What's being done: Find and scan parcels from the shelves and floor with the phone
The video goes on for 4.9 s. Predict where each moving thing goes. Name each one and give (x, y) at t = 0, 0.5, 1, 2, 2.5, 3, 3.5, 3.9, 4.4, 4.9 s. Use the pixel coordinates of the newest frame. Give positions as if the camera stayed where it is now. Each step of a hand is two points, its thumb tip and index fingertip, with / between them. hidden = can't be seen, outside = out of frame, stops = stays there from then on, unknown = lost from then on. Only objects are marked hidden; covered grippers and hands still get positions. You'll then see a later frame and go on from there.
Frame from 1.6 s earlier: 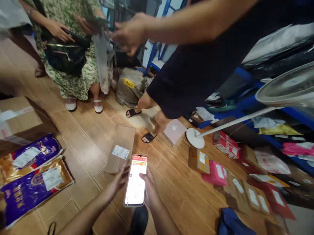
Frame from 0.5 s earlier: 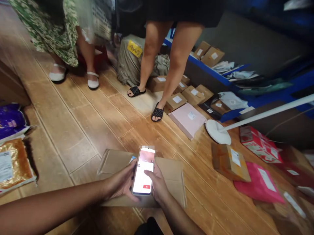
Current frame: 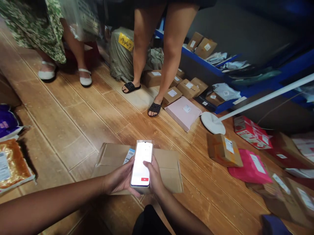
smartphone: (142, 164) (141, 167) (140, 169) (144, 171) (165, 172) (143, 167) (144, 162) (144, 162) (145, 161) (157, 166)
flat brown cardboard parcel: (137, 168) (137, 168) (137, 168) (137, 168) (142, 154) (142, 135) stops
left hand: (138, 158)/(150, 161) (136, 162)/(143, 157) (133, 175)/(140, 157) (131, 188)/(142, 165) (132, 176)/(144, 170) unknown
right hand: (143, 162)/(144, 155) (146, 169)/(144, 157) (145, 172)/(143, 158) (150, 167)/(146, 159) (172, 175)/(163, 164) (156, 158)/(145, 153) (157, 153)/(146, 148) (157, 153)/(147, 148) (146, 173)/(147, 150) (159, 177)/(158, 155)

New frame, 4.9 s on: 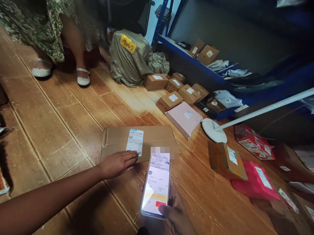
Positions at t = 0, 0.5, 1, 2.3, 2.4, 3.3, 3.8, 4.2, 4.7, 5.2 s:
smartphone: (156, 185) (146, 187) (144, 188) (140, 191) (139, 190) (144, 181) (139, 171) stops
left hand: (132, 166)/(138, 160) (142, 157)/(144, 169) (142, 169)/(143, 171) (136, 162)/(140, 170) (136, 165)/(141, 167) (110, 141)/(112, 139) (113, 143)/(115, 140) (116, 143)/(117, 142) (135, 144)/(129, 159) (134, 143)/(130, 156)
right hand: (158, 205)/(157, 169) (156, 187)/(153, 171) (145, 189)/(146, 175) (149, 183)/(146, 173) (148, 183)/(145, 172) (157, 163)/(144, 164) (156, 155)/(138, 152) (154, 156)/(141, 152) (152, 162)/(146, 159) (150, 159)/(143, 156)

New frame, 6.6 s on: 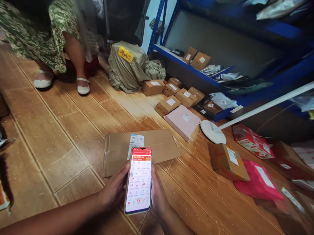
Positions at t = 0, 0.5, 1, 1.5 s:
smartphone: (139, 181) (138, 183) (139, 184) (141, 167)
left hand: (133, 165)/(139, 169) (138, 156)/(136, 169) (131, 157)/(141, 163) (114, 149)/(113, 147)
right hand: (151, 168)/(142, 161) (150, 171)/(144, 166) (149, 174)/(142, 165) (151, 153)/(143, 154)

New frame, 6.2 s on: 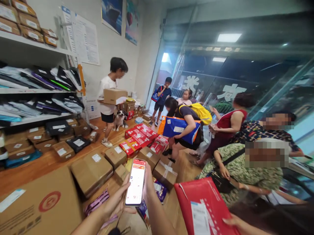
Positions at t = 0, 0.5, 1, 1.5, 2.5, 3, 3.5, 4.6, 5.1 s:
smartphone: (135, 182) outside hidden hidden hidden outside hidden outside hidden
red padded mailer: (204, 209) (204, 209) outside outside outside outside outside hidden hidden
left hand: (131, 182)/(130, 172) outside outside outside outside outside outside unknown
right hand: (144, 161)/(135, 169) outside unknown

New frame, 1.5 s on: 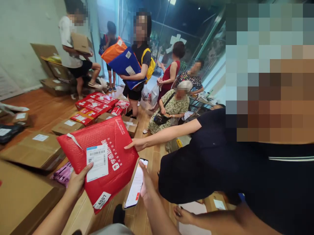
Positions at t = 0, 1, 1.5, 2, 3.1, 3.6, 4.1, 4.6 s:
smartphone: (136, 185) (134, 186) (112, 184) (104, 196) (118, 171) (25, 234) hidden hidden
red padded mailer: (102, 160) (109, 160) (110, 155) (112, 153) (142, 146) (142, 146) hidden hidden
left hand: (94, 164)/(91, 158) (89, 159)/(91, 158) (92, 157)/(94, 156) (97, 156)/(98, 155) unknown
right hand: (139, 160)/(134, 161) (143, 167)/(131, 172) (127, 133)/(122, 141) (116, 174)/(110, 163) (121, 145)/(115, 150) (35, 187)/(21, 205) unknown

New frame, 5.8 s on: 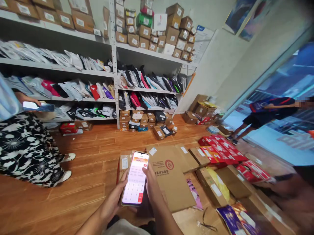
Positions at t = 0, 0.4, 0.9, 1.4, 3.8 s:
smartphone: (136, 178) (127, 172) (127, 171) (128, 173) (77, 118)
right hand: (142, 168)/(141, 163) (124, 175)/(130, 165) (124, 174)/(131, 164) (141, 163)/(133, 164) (83, 104)/(84, 108)

